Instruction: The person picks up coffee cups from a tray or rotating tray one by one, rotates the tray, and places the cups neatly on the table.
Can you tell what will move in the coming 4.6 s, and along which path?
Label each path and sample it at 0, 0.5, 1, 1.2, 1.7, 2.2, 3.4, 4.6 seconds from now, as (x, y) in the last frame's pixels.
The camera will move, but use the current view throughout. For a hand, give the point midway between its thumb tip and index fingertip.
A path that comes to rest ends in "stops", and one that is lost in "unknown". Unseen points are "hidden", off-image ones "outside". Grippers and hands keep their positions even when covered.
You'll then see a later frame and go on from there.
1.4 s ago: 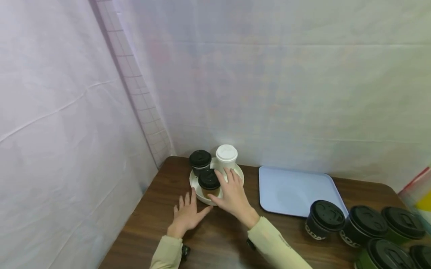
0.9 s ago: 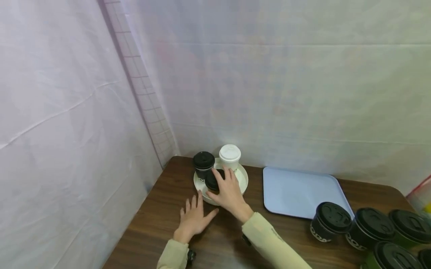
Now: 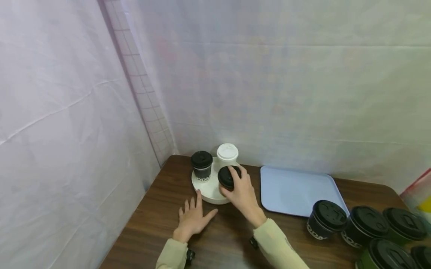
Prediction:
brown paper cup with black lid: (229, 182) (256, 195) (276, 207) (281, 213) (295, 230) (319, 250) (334, 254) (335, 253)
left hand: (206, 199) (206, 198) (205, 198) (205, 198) (205, 198) (205, 198) (203, 195) (199, 188)
right hand: (223, 176) (249, 187) (269, 201) (274, 207) (286, 222) (310, 241) (324, 243) (207, 167)

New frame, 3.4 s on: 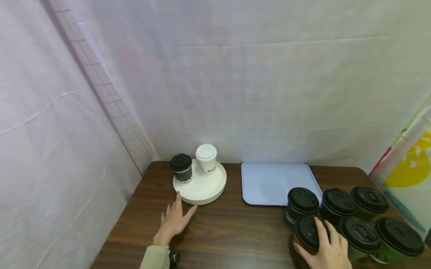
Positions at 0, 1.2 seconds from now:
right hand: (300, 229) (186, 169)

